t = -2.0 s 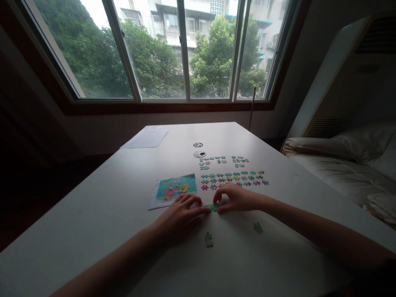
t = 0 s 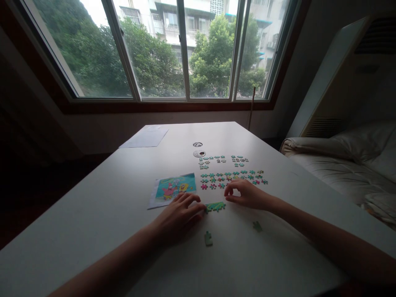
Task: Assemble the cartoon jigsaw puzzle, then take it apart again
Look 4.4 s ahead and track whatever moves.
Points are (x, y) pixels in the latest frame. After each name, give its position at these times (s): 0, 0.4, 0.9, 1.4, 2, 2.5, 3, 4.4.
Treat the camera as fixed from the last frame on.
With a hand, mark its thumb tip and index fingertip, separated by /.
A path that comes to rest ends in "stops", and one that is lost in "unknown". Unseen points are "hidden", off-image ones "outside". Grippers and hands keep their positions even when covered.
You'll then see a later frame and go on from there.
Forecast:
green jigsaw piece: (206, 167) (206, 167) (206, 167) (206, 167) (207, 167) (217, 176) (231, 200) (231, 204)
right hand: (226, 198)/(226, 198) (223, 206)/(223, 204) (223, 205)/(223, 203) (212, 171)/(210, 169) (207, 170)/(205, 167) (217, 178)/(215, 176) (231, 199)/(228, 197) (229, 188)/(229, 187)

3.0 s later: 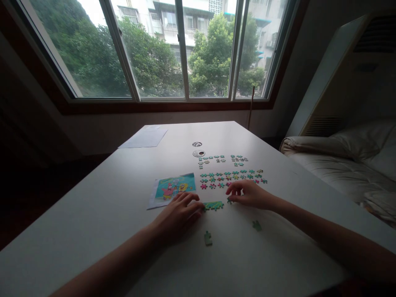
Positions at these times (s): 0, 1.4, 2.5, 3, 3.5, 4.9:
green jigsaw piece: (200, 167) (200, 167) (211, 169) (213, 169) (228, 191) (223, 203)
right hand: (231, 199)/(228, 196) (229, 187)/(228, 187) (212, 170)/(212, 169) (214, 170)/(212, 168) (227, 189)/(224, 187) (225, 199)/(225, 201)

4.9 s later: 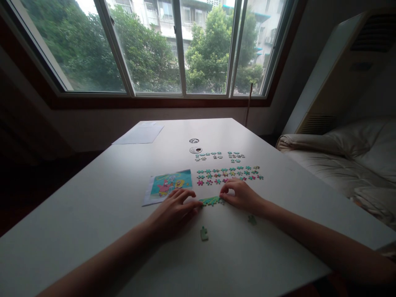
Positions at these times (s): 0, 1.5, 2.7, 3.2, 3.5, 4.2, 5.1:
right hand: (221, 195)/(221, 197) (227, 199)/(224, 195) (223, 201)/(222, 198) (228, 200)/(226, 196) stops

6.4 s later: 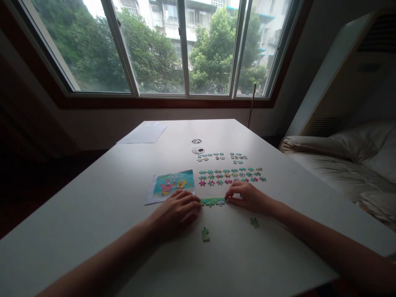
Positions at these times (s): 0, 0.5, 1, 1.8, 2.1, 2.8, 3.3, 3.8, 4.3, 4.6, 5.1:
green jigsaw piece: (235, 163) (235, 163) (235, 161) (229, 179) (233, 200) (237, 203) (231, 200) (229, 200) stops
right hand: (228, 201)/(226, 201) (239, 163)/(238, 161) (235, 164)/(234, 161) (235, 186)/(231, 185) (237, 204)/(231, 204) (238, 201)/(235, 202) (232, 205)/(232, 199) (229, 204)/(230, 198) (231, 197)/(230, 197) (229, 199)/(228, 200) (237, 177)/(235, 178)

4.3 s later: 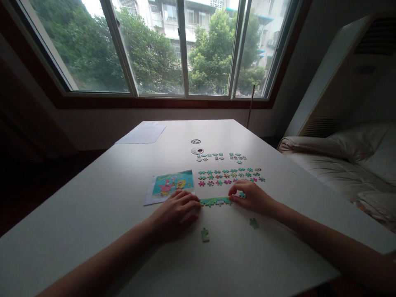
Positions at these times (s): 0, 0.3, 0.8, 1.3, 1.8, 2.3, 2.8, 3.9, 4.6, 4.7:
green jigsaw piece: (239, 162) (239, 162) (239, 162) (239, 161) (238, 160) (234, 182) (233, 195) stops
right hand: (231, 197)/(230, 197) (229, 200)/(228, 200) (236, 177)/(235, 178) (239, 163)/(238, 161) (238, 162)/(235, 159) (235, 185)/(233, 185) (234, 196)/(235, 194) (238, 188)/(237, 189) (241, 190)/(238, 189) (245, 192)/(240, 189)

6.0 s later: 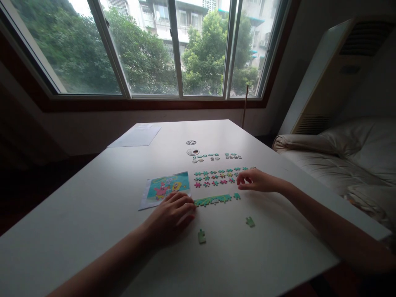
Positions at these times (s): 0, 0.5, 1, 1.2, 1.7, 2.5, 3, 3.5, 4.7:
green jigsaw piece: (194, 158) (194, 158) (194, 158) (194, 158) (194, 158) (194, 154) (225, 178) (234, 186) (233, 196)
right hand: (239, 188)/(239, 187) (231, 160)/(230, 160) (211, 154)/(209, 154) (206, 156)/(205, 155) (198, 157)/(197, 156) (195, 157)/(194, 154) (231, 182)/(226, 181) (238, 188)/(233, 184) (236, 204)/(233, 195)

